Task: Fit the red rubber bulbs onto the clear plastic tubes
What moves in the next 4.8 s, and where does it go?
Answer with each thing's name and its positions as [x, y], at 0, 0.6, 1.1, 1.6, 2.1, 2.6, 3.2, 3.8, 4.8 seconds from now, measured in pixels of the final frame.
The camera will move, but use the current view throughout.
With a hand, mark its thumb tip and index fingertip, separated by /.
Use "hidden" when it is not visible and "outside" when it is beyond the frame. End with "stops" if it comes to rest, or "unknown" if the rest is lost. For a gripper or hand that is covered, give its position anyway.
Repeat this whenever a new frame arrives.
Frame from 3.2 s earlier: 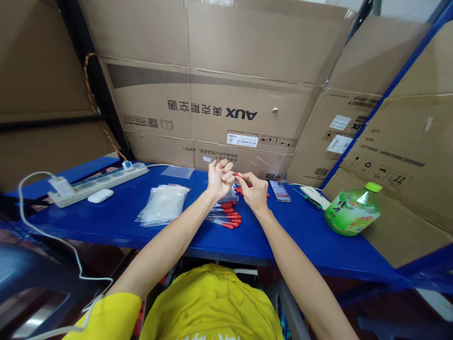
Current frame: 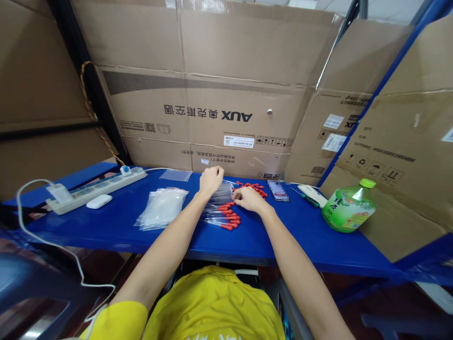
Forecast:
clear plastic tube: [228, 181] [229, 179] [235, 179] [224, 176] [220, 173] [220, 174] [223, 174] [226, 174] [229, 176]
red rubber bulb: hidden hidden hidden [238, 191] [238, 189] [242, 187] [242, 180] [237, 176] [237, 181]
left hand: [221, 169]/[222, 178] [217, 165]/[220, 172] [221, 160]/[225, 176] [219, 161]/[216, 174] [213, 159]/[213, 173] [213, 158]/[213, 172] [214, 159]/[214, 173] [220, 159]/[216, 173] [226, 161]/[220, 174]
right hand: [237, 203]/[233, 202] [242, 184]/[240, 185] [239, 181]/[238, 181] [239, 196]/[239, 193] [242, 190]/[242, 188] [245, 191]/[242, 189] [240, 182]/[238, 177] [234, 179]/[233, 178] [236, 182]/[234, 185]

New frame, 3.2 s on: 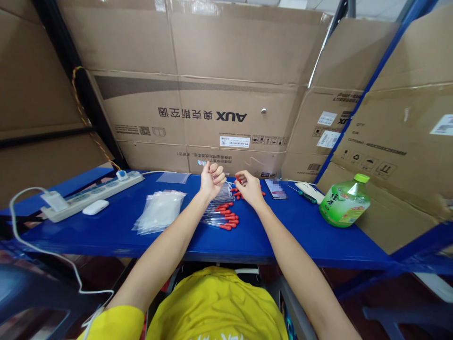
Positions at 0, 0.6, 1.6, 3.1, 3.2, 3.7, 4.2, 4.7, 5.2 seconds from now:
left hand: [210, 160]/[210, 174] [216, 160]/[213, 174] [222, 162]/[217, 175] [213, 161]/[214, 172] [214, 161]/[214, 172] [212, 160]/[215, 169] [210, 159]/[217, 170] [213, 161]/[214, 172] [215, 162]/[217, 173]
right hand: [237, 182]/[235, 177] [231, 179]/[230, 178] [232, 182]/[231, 185] [232, 180]/[234, 189] [231, 181]/[233, 189] [233, 179]/[232, 186] [234, 179]/[232, 178] [232, 180]/[232, 187] [232, 181]/[233, 188]

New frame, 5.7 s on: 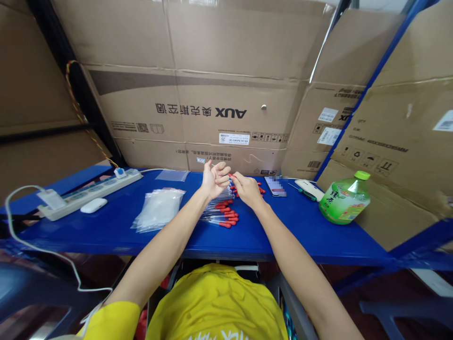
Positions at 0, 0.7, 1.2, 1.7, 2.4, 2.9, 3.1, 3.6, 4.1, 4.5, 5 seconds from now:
clear plastic tube: [222, 173] [222, 173] [222, 173] [222, 172] [222, 172] [224, 173] [223, 174] [223, 174] [215, 193] hidden hidden
red rubber bulb: [231, 175] [232, 175] [232, 174] [232, 174] [232, 173] [234, 175] [233, 175] [233, 177] [228, 191] hidden hidden
left hand: [214, 159]/[216, 171] [212, 157]/[214, 169] [211, 157]/[215, 169] [213, 158]/[216, 169] [211, 157]/[216, 169] [214, 159]/[217, 172] [215, 160]/[217, 172] [216, 160]/[218, 171] [197, 163]/[204, 169] [215, 167]/[218, 175] [221, 169]/[222, 177]
right hand: [232, 178]/[233, 184] [238, 171]/[232, 183] [235, 171]/[234, 182] [235, 174]/[235, 183] [235, 174]/[234, 182] [235, 176]/[234, 182] [234, 175]/[233, 183] [234, 175]/[233, 184] [225, 194]/[225, 195] [232, 195]/[230, 198] [237, 193]/[235, 194]

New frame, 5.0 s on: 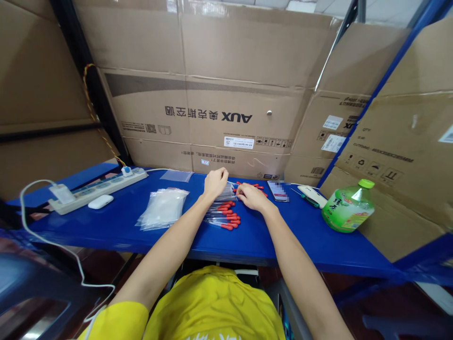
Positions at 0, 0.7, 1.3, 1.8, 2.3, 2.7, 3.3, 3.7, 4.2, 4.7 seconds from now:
clear plastic tube: [231, 183] [238, 181] [240, 179] [238, 177] [238, 174] [238, 174] [237, 179] [237, 178] stops
red rubber bulb: hidden hidden [263, 186] [246, 176] [243, 176] [243, 175] [242, 181] [245, 179] [244, 175] [245, 175]
left hand: [226, 171]/[226, 179] [238, 181]/[240, 182] [242, 180]/[242, 183] [239, 176]/[239, 183] [240, 174]/[239, 183] [241, 175]/[241, 182] [240, 181]/[242, 184] [241, 179]/[243, 181] stops
right hand: [240, 195]/[238, 197] [267, 178]/[264, 176] [265, 189]/[262, 186] [245, 180]/[244, 177] [242, 176]/[242, 178] [243, 175]/[242, 177] [242, 180]/[241, 181] [243, 180]/[243, 180] [246, 173]/[244, 175] [246, 172]/[244, 174]

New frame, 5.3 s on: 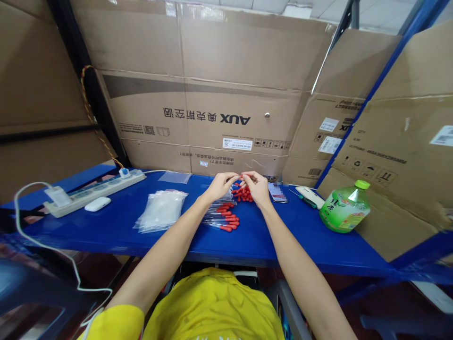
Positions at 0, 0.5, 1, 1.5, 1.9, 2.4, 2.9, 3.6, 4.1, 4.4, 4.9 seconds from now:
clear plastic tube: [236, 176] [235, 176] [234, 174] [234, 175] [234, 175] [234, 175] [235, 172] [226, 175] stops
left hand: [240, 177]/[241, 183] [238, 177]/[240, 181] [237, 175]/[239, 175] [238, 177]/[241, 177] [233, 169]/[234, 175] [235, 172]/[236, 178] [229, 164]/[233, 168] [213, 156]/[219, 170] [213, 158]/[214, 172] stops
right hand: [243, 175]/[242, 175] [243, 175]/[241, 176] [243, 175]/[242, 174] [245, 173]/[242, 174] [244, 174]/[244, 173] [243, 176]/[243, 176] [246, 172]/[246, 172] [235, 178]/[237, 177] stops

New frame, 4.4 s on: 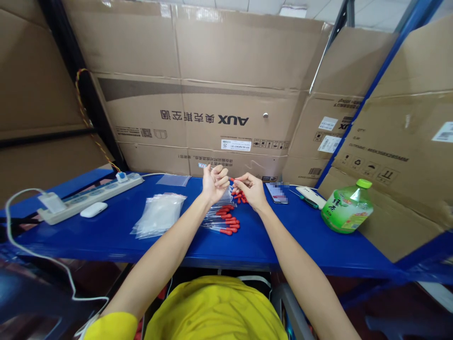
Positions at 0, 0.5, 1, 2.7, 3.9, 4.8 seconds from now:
clear plastic tube: [224, 178] [223, 177] [224, 178] [217, 197] hidden hidden
red rubber bulb: [234, 179] [233, 179] [233, 180] [229, 195] hidden hidden
left hand: [213, 161]/[214, 175] [213, 162]/[215, 175] [213, 163]/[215, 175] [196, 165]/[205, 173] [231, 183]/[227, 192] [224, 162]/[221, 178]
right hand: [234, 181]/[236, 182] [234, 181]/[236, 183] [233, 182]/[235, 184] [225, 199]/[224, 199] [238, 204]/[236, 206] [248, 183]/[246, 183]

